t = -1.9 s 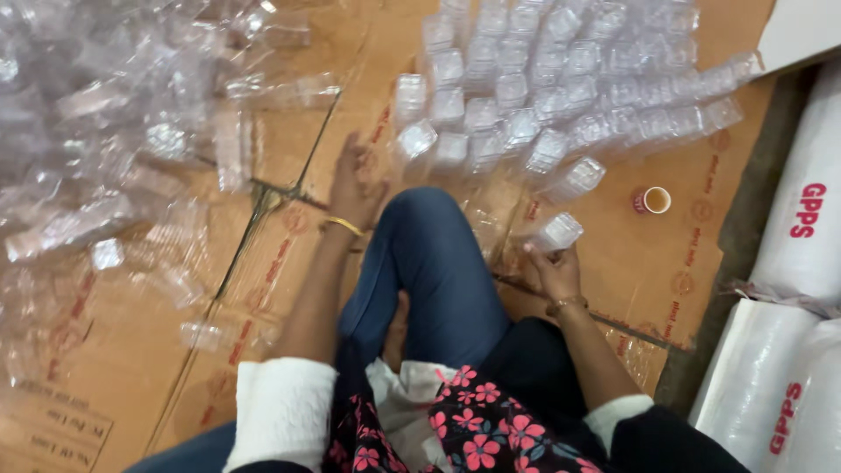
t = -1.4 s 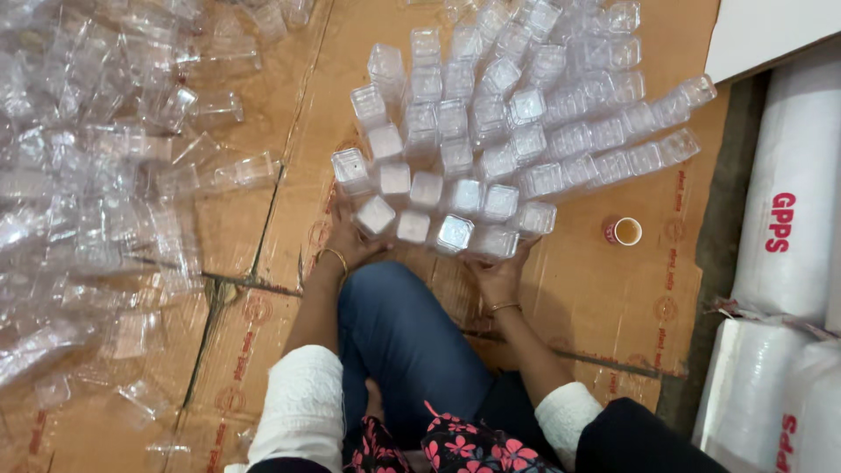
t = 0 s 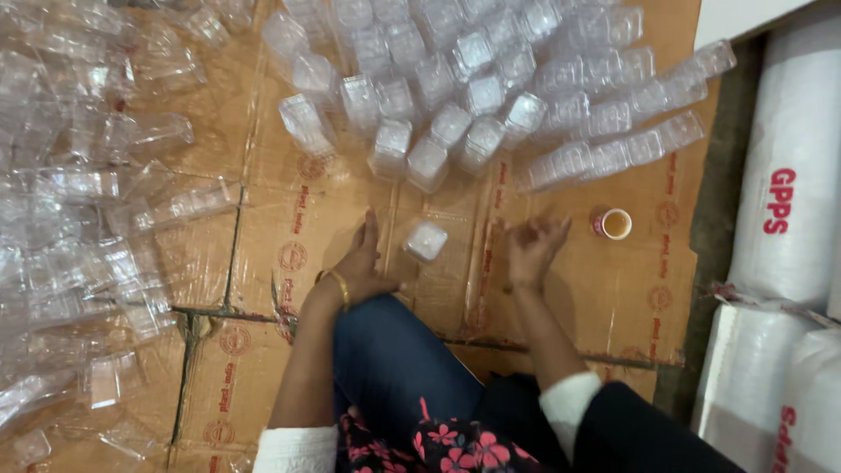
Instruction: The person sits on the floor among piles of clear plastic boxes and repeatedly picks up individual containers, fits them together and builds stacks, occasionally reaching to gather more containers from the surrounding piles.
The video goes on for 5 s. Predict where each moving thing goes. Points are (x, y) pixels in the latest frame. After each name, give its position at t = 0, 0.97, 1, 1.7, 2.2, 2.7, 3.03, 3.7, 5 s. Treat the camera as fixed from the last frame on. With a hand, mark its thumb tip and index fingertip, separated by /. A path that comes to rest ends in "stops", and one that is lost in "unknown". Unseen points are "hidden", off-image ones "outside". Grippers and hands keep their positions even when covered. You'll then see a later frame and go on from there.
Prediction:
small paper cup of tea: (612, 223) (612, 223) (612, 223) (619, 226) (588, 291) (585, 313) stops
heap of loose clear plastic boxes: (79, 210) (79, 210) (79, 210) (79, 210) (79, 210) (79, 210) (79, 210) outside (46, 358)
left hand: (404, 283)/(362, 204) (417, 222)/(389, 186) (411, 223)/(390, 191) (244, 333)/(234, 298) (218, 374)/(199, 332) (237, 422)/(184, 392) (203, 406)/(175, 399) outside (223, 291)/(228, 256)
right hand: (508, 218)/(577, 202) (557, 234)/(580, 226) (566, 241)/(586, 237) (587, 197)/(622, 188) (561, 266)/(595, 257) (565, 262)/(616, 239) (356, 242)/(355, 223) outside/(38, 26) (272, 106)/(277, 78)

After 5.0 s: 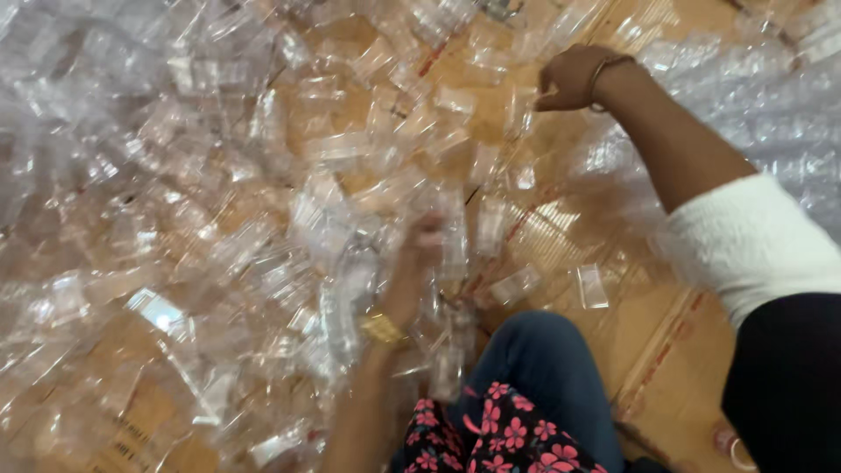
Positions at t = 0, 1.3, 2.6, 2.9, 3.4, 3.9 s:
cluster of upright clear box stacks: (729, 125) (759, 237) (783, 252) outside outside (826, 292)
heap of loose clear plastic boxes: (250, 223) (274, 237) stops
left hand: (419, 244)/(434, 218) (672, 218)/(639, 198) (633, 193)/(612, 208) (561, 212)/(558, 200) (486, 267)/(482, 243) (445, 316)/(444, 282)
right hand: (528, 116)/(536, 97) (656, 193)/(643, 176) (655, 187)/(652, 167) (630, 312)/(614, 269) (629, 254)/(646, 219) (575, 299)/(588, 290)

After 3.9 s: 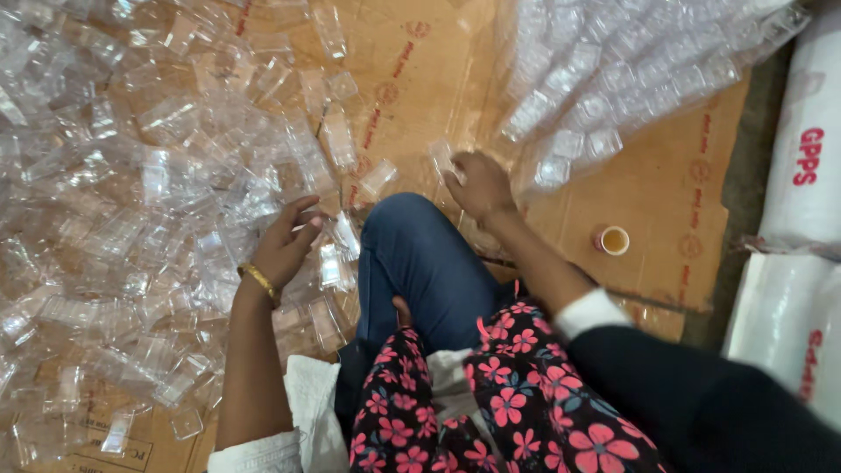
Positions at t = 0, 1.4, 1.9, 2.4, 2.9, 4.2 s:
heap of loose clear plastic boxes: (151, 210) (151, 210) (102, 258) (130, 269) (119, 331) (119, 331)
stack of clear plastic boxes: hidden hidden hidden hidden (267, 329) (338, 317)
left hand: (322, 223)/(319, 199) (281, 284)/(261, 248) (224, 247)/(202, 227) (296, 251)/(228, 223) (253, 329)/(221, 310) (303, 301)/(303, 272)
right hand: (446, 175)/(457, 165) (447, 167)/(473, 143) (378, 187)/(364, 124) (335, 223)/(309, 213) (355, 211)/(352, 202) (336, 258)/(340, 258)

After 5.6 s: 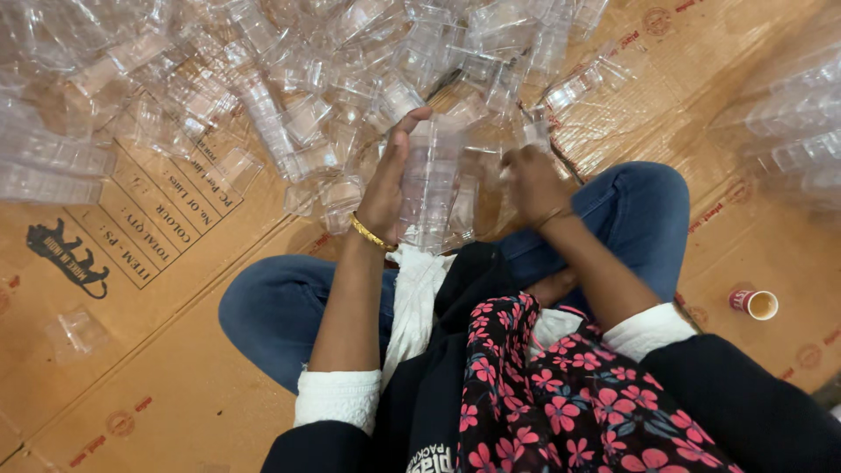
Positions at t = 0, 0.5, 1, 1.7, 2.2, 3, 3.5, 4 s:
stack of clear plastic boxes: (428, 184) (443, 177) (418, 151) (429, 147) (356, 123) (429, 152) (414, 152) (427, 153)
left hand: (399, 134)/(428, 112) (434, 149)/(437, 110) (387, 137)/(352, 85) (442, 157)/(380, 92) (345, 120)/(296, 108) (385, 135)/(367, 81) (361, 131)/(343, 81) (372, 134)/(369, 84)
right hand: (510, 173)/(507, 166) (479, 109)/(473, 103) (440, 201)/(435, 172) (427, 216)/(460, 147) (474, 172)/(448, 176) (440, 207)/(459, 156) (427, 226)/(459, 153) (425, 215)/(462, 143)

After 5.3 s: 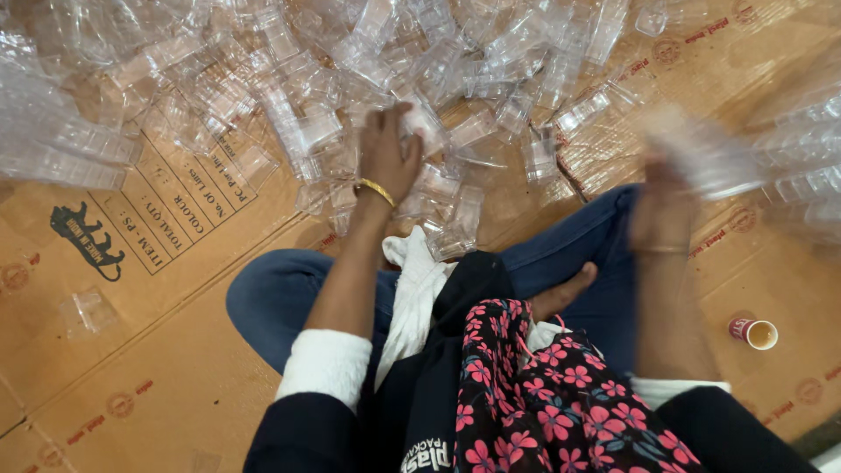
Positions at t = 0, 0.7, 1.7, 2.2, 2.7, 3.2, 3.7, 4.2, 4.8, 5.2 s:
stack of clear plastic boxes: (696, 151) (773, 139) hidden hidden hidden hidden hidden hidden hidden hidden
stack of clear plastic boxes: hidden (368, 120) (422, 168) (463, 213) (448, 172) (426, 166) (443, 173) (437, 167) (421, 165) (418, 166)
left hand: (422, 135)/(411, 107) (390, 159)/(381, 143) (405, 141)/(407, 141) (465, 210)/(452, 170) (435, 157)/(446, 142) (395, 132)/(428, 124) (429, 147)/(449, 125) (427, 146)/(446, 117) (406, 128)/(435, 100) (407, 139)/(439, 124)
right hand: (650, 158)/(660, 145) (679, 136)/(723, 134) (497, 184)/(496, 153) (495, 211)/(457, 179) (490, 144)/(496, 114) (453, 153)/(462, 134) (489, 151)/(485, 117) (504, 157)/(494, 111) (493, 149)/(481, 103) (497, 150)/(481, 95)

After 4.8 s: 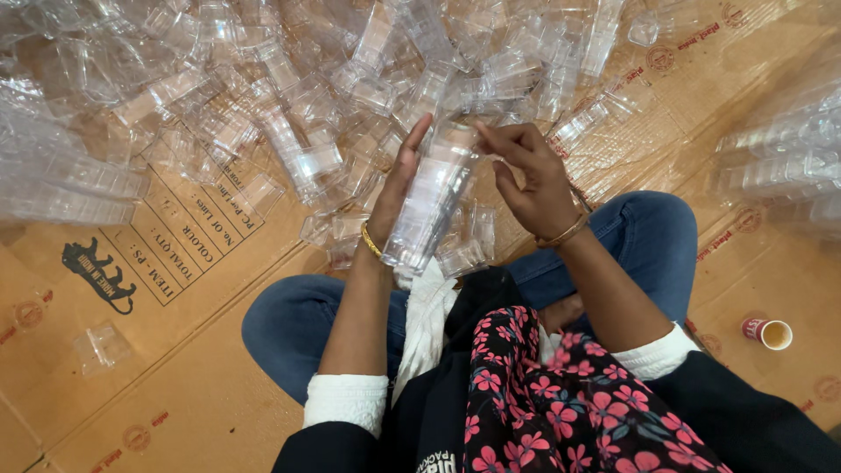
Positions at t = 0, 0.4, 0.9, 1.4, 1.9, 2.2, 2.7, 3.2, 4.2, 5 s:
stack of clear plastic boxes: (430, 200) (427, 199) (606, 175) (779, 194) (686, 126) (686, 126) (660, 117) (761, 100) stops
left hand: (408, 153)/(435, 122) (409, 161)/(440, 144) (408, 164)/(430, 162) (379, 164)/(385, 154) (386, 164)/(392, 153) (401, 163)/(408, 151) (389, 168)/(396, 156) (389, 171)/(396, 159) (428, 174)/(431, 173) (417, 156)/(423, 145)
right hand: (495, 168)/(481, 125) (499, 169)/(481, 118) (579, 194)/(588, 161) (727, 183)/(758, 182) (516, 181)/(526, 138) (575, 163)/(580, 130) (652, 137)/(685, 93) (686, 120)/(712, 115) (524, 89)/(532, 70) (501, 104)/(493, 85)

